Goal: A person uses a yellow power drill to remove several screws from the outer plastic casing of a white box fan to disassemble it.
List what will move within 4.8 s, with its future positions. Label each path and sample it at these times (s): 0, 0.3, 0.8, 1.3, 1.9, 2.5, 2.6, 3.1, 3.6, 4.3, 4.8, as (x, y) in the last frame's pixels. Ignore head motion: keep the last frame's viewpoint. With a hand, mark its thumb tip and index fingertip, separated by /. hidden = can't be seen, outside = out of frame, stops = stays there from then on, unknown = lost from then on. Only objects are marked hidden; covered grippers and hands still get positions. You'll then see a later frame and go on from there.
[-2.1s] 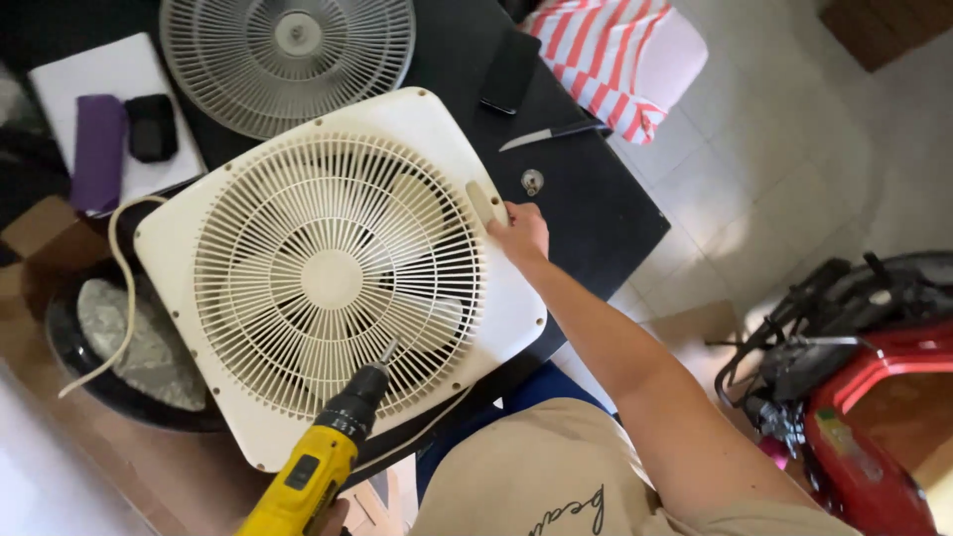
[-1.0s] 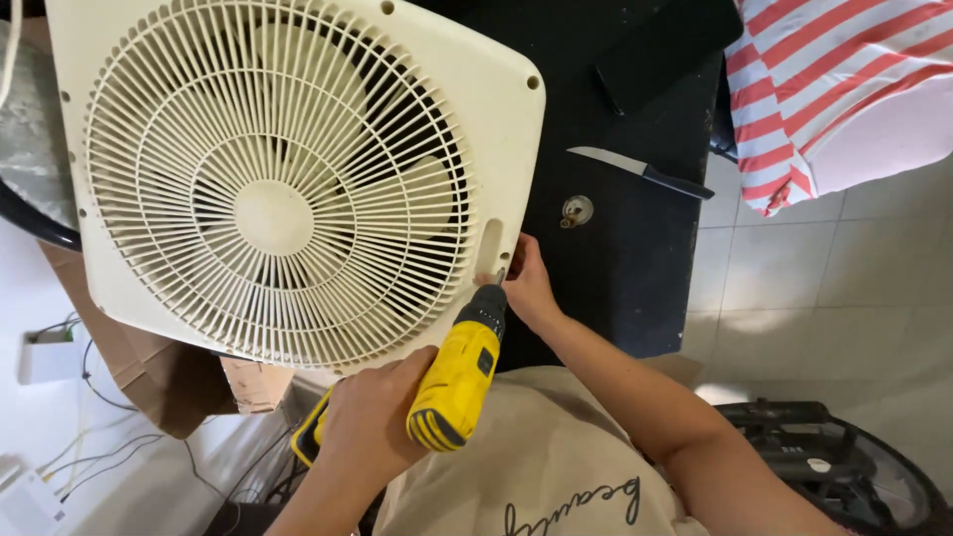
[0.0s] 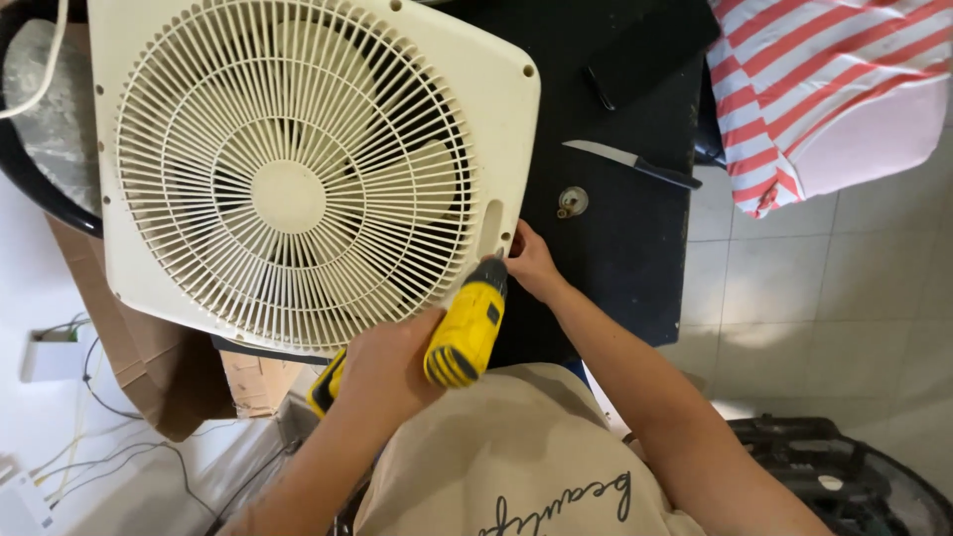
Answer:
yellow power drill: (454, 339) (468, 302) (478, 266) (473, 268) (476, 269) (352, 327) (337, 343) (210, 437) (138, 482) (129, 482) (139, 517)
white box fan: (298, 179) (291, 178) (313, 179) (328, 181) (318, 181) (305, 174) (297, 176) (299, 168) (326, 145) (328, 156) (321, 148)
left hand: (447, 377)/(446, 323) (456, 334)/(449, 291) (472, 302)/(445, 283) (469, 303)/(442, 283) (468, 302)/(441, 286) (372, 364)/(351, 367) (358, 377)/(342, 378) (259, 450)/(244, 472) (200, 485)/(192, 474) (189, 485)/(185, 468) (206, 511)/(207, 506)
right hand: (478, 260)/(491, 222) (470, 262)/(483, 223) (465, 260)/(478, 216) (466, 262)/(479, 218) (467, 265)/(481, 219) (480, 240)/(506, 238) (478, 242)/(506, 234) (504, 214)/(526, 214) (509, 209)/(520, 205) (511, 210)/(522, 192) (505, 202)/(528, 168)

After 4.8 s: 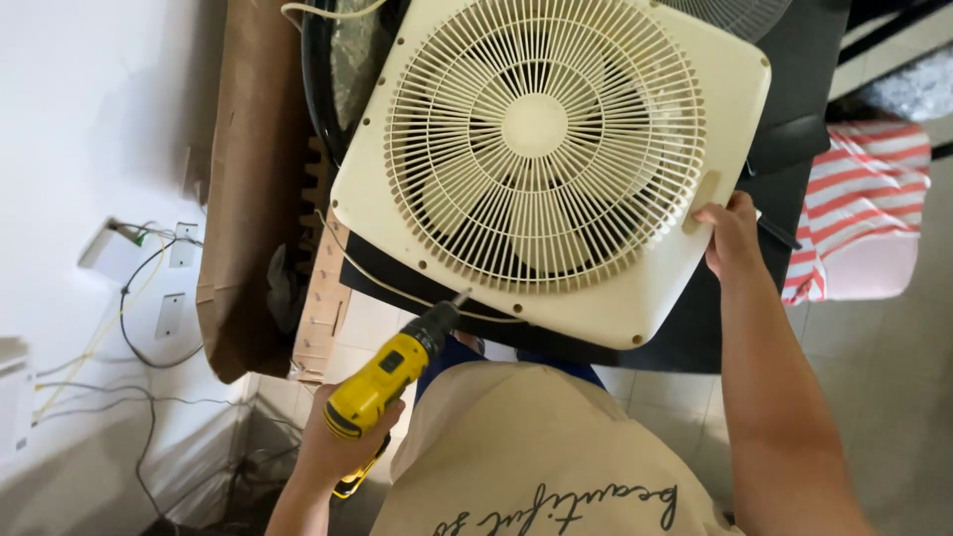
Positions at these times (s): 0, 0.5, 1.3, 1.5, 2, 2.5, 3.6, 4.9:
yellow power drill: (378, 384) (600, 416) (693, 364) (690, 351) (678, 357) stops
white box fan: (536, 137) (528, 144) (518, 141) (520, 139) (540, 137) (530, 140) (498, 108) (507, 120)
left hand: (404, 408)/(396, 407) (581, 447)/(586, 424) (672, 353)/(695, 336) (665, 340)/(685, 323) (657, 398)/(660, 387) (340, 220)/(338, 215) (323, 197)/(333, 212) (355, 195)/(356, 195)
right hand: (696, 214)/(714, 196) (685, 211)/(703, 198) (675, 200)/(689, 190) (683, 190)/(696, 186) (704, 187)/(710, 190) (709, 178)/(713, 195) (693, 184)/(708, 188) (671, 189)/(685, 183)

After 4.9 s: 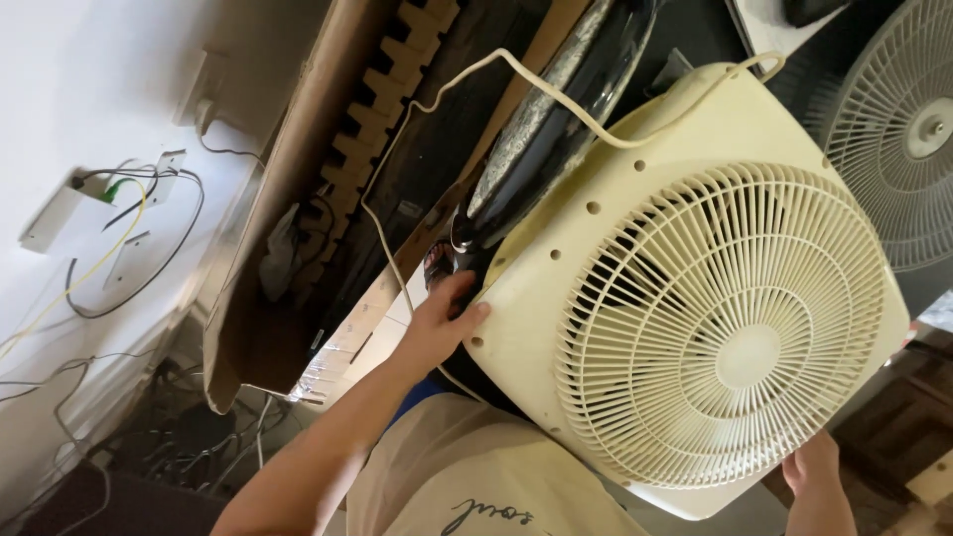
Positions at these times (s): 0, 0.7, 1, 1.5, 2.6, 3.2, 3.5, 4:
yellow power drill: (686, 499) (686, 499) (686, 499) (686, 499) (686, 499) (696, 488) (697, 487) outside
white box fan: (712, 316) (698, 311) (700, 316) (711, 317) (706, 331) (730, 334) stops
left hand: (492, 308)/(472, 276) (503, 335)/(490, 305) (493, 337)/(485, 309) (484, 346)/(476, 320) (431, 333)/(426, 304) (585, 472)/(581, 452) outside outside
right hand: (788, 406)/(796, 396) (790, 394)/(796, 385) (795, 407)/(799, 401) (799, 420)/(808, 410) (791, 403)/(783, 402) (702, 486)/(697, 485) (704, 489)/(695, 477) outside

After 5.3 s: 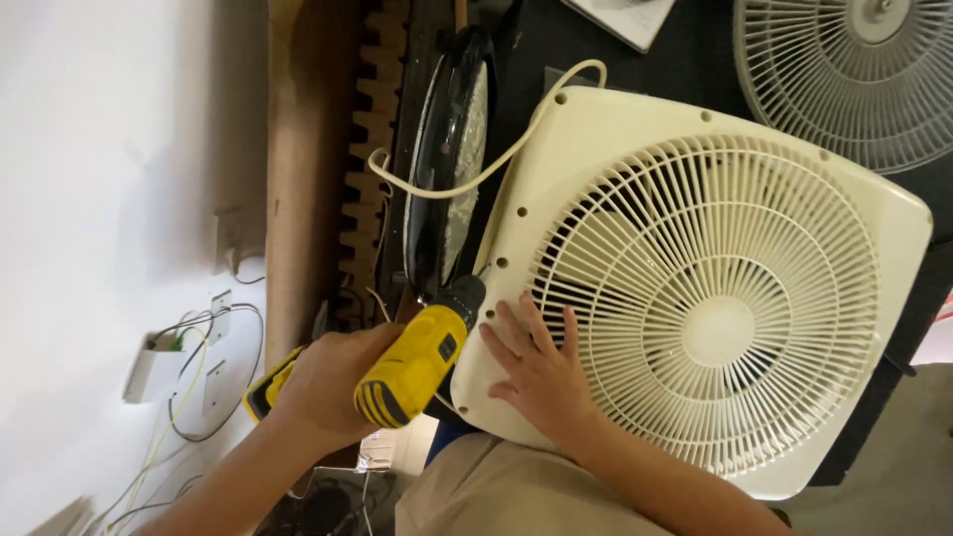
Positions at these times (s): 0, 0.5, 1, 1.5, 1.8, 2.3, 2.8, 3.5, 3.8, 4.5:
yellow power drill: (405, 366) (429, 353) (466, 323) (469, 316) (464, 312) (454, 313) (394, 362) outside outside (861, 482)
left hand: (395, 394)/(408, 355) (402, 395)/(425, 321) (447, 355)/(437, 324) (459, 351)/(449, 315) (454, 344)/(448, 315) (439, 353)/(438, 313) (409, 405)/(412, 366) (662, 525)/(673, 485) (650, 516)/(650, 499) (554, 514)/(542, 497)
right hand: (489, 395)/(484, 328) (489, 395)/(481, 334) (481, 401)/(472, 334) (478, 399)/(466, 334) (486, 387)/(469, 331) (484, 390)/(481, 329) (483, 397)/(481, 326) outside (944, 493)/(932, 491) (824, 413)/(809, 417)

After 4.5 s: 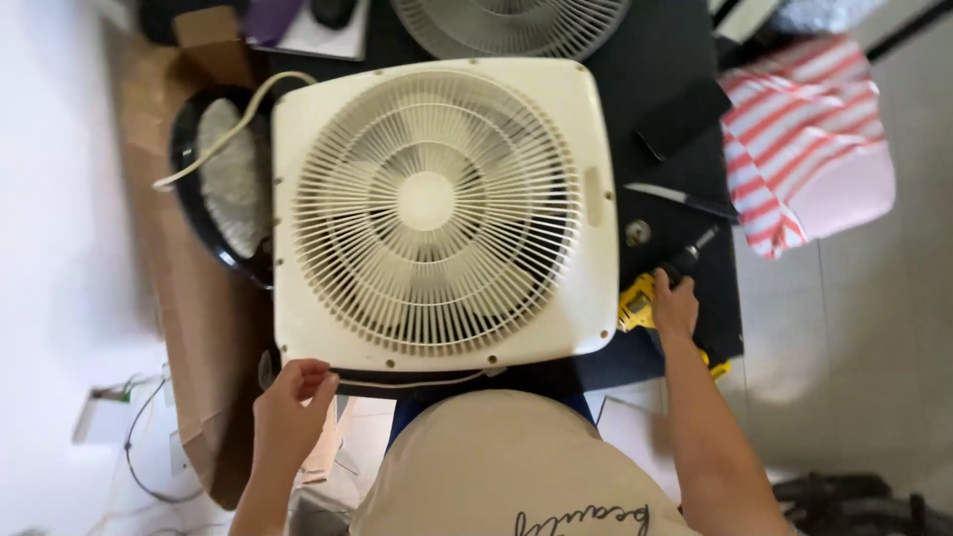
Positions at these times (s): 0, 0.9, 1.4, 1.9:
yellow power drill: (658, 298) (554, 371) stops
white box fan: (435, 211) (432, 211) (441, 196) (442, 179)
left hand: (332, 379)/(329, 374) (294, 373)/(296, 346) (283, 330)/(286, 325) (269, 328)/(270, 317)
right hand: (661, 271)/(670, 287) (613, 288)/(627, 295) (620, 259)/(635, 271) (632, 265)/(639, 272)

